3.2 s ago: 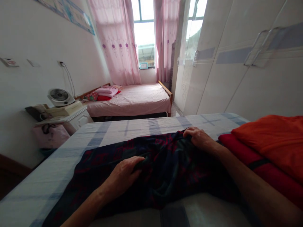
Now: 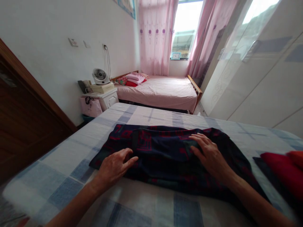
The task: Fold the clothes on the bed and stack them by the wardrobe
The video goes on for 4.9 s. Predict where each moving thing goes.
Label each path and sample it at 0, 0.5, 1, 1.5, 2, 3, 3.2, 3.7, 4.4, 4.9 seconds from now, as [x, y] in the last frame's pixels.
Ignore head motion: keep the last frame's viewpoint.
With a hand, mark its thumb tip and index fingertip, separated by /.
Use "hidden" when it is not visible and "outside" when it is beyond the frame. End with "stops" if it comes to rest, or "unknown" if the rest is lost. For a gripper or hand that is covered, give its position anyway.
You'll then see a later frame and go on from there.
dark navy and red patterned shirt: [168, 156] [168, 156] [168, 156] [168, 156] [168, 156] [163, 159] [164, 159] [163, 157] [163, 157] [161, 155]
left hand: [137, 155]/[133, 155] [139, 158]/[132, 142] [125, 153]/[125, 144] [136, 159]/[134, 149] [129, 157]/[131, 147] [209, 164]/[218, 163] [212, 169]/[218, 169] [207, 158]/[205, 159] [178, 135]/[181, 130] [185, 144]/[185, 143]
right hand: [193, 146]/[189, 137] [189, 160]/[185, 150] [189, 161]/[185, 151] [189, 161]/[186, 151] [190, 161]/[186, 151] [248, 175]/[241, 177] [249, 178]/[241, 178] [247, 182]/[241, 172] [231, 178]/[224, 176] [232, 178]/[224, 168]

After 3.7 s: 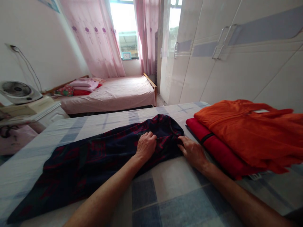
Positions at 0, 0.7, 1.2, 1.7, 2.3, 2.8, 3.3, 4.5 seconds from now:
left hand: [156, 140]/[156, 141] [126, 131]/[130, 126] [139, 136]/[140, 135] [138, 147]/[140, 140] [124, 142]/[128, 137] [121, 143]/[127, 136] [120, 146]/[123, 139] [128, 158]/[130, 146]
right hand: [181, 144]/[178, 139] [173, 147]/[169, 147] [173, 147]/[168, 142] [171, 141]/[167, 138] [166, 133]/[162, 131] [157, 119]/[154, 118] [164, 120]/[161, 115] [171, 122]/[173, 119]

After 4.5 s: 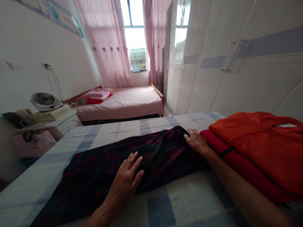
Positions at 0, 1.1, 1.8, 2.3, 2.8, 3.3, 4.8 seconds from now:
dark navy and red patterned shirt: [130, 167] [140, 159] [110, 172] [108, 158] [139, 178] [139, 178] [142, 171]
left hand: [142, 170]/[144, 157] [138, 167]/[140, 157] [58, 222]/[71, 214] [82, 154]/[88, 153] [107, 160]/[107, 160] [111, 155]/[109, 143] [116, 139]/[118, 133]
right hand: [184, 134]/[185, 130] [159, 126]/[160, 128] [117, 141]/[123, 138] [113, 133]/[114, 131] [171, 167]/[168, 162] [153, 140]/[150, 138] [153, 135]/[151, 131]

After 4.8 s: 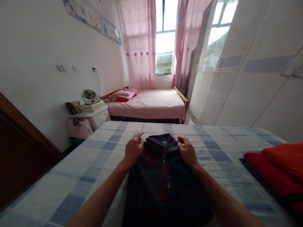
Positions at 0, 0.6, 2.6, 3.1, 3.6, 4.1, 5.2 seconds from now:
dark navy and red patterned shirt: [165, 180] [163, 179] [162, 181] [163, 182] [160, 185] [161, 187] [163, 185]
left hand: [143, 140]/[145, 134] [157, 141]/[155, 144] [144, 137]/[144, 137] [148, 167]/[146, 156] [173, 154]/[176, 148] [172, 147]/[173, 139] [138, 195]/[140, 179]
right hand: [179, 143]/[177, 138] [177, 147]/[174, 142] [177, 147]/[173, 142] [182, 140]/[178, 138] [186, 182]/[181, 179] [192, 190]/[188, 195] [184, 170]/[179, 174]

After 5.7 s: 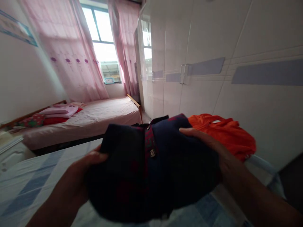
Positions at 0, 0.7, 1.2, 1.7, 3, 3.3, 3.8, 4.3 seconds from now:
dark navy and red patterned shirt: [159, 164] [201, 131] stops

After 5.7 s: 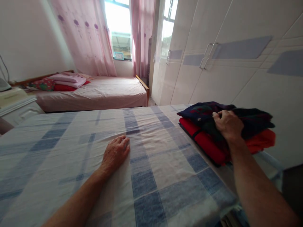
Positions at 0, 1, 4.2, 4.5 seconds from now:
dark navy and red patterned shirt: [225, 119] [156, 150] outside outside
orange garment: [263, 139] [263, 139] [210, 122] hidden
left hand: [128, 145]/[129, 140] [125, 139]/[122, 143] [106, 157]/[110, 150] [105, 157]/[109, 149]
right hand: [213, 114]/[216, 116] [175, 121]/[171, 121] [211, 108]/[212, 119] unknown

